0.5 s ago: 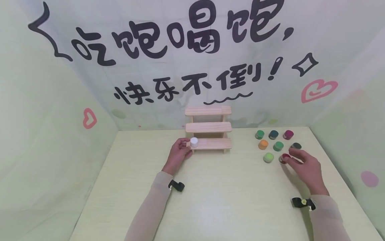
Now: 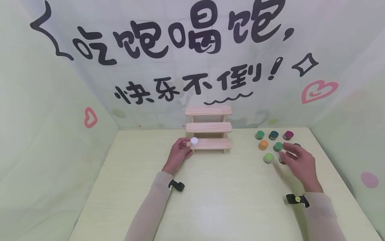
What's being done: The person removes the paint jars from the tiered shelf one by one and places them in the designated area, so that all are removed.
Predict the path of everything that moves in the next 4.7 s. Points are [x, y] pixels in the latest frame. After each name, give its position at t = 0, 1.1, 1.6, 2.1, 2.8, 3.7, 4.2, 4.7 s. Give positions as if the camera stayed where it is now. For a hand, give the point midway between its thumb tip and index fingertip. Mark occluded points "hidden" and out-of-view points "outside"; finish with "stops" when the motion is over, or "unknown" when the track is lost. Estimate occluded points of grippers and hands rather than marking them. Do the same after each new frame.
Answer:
white paint jar: [194, 142] [194, 142] [194, 142] [194, 142] [194, 142] [199, 142] [204, 143] [210, 145]
right hand: [284, 149] [245, 144] [226, 140] [211, 138] [193, 140] [197, 141] [203, 143] [210, 145]

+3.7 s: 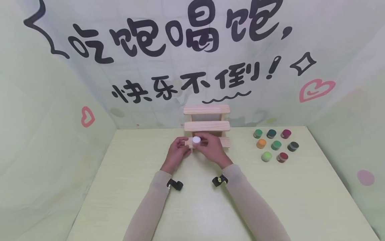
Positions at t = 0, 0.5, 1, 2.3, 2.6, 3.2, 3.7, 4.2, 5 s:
white paint jar: [197, 141] [202, 142] [209, 144] [230, 147] [236, 147] [250, 147] [262, 148] [278, 149] [299, 152]
right hand: [195, 140] [201, 142] [208, 144] [230, 147] [236, 147] [251, 147] [263, 147] [279, 148] [301, 151]

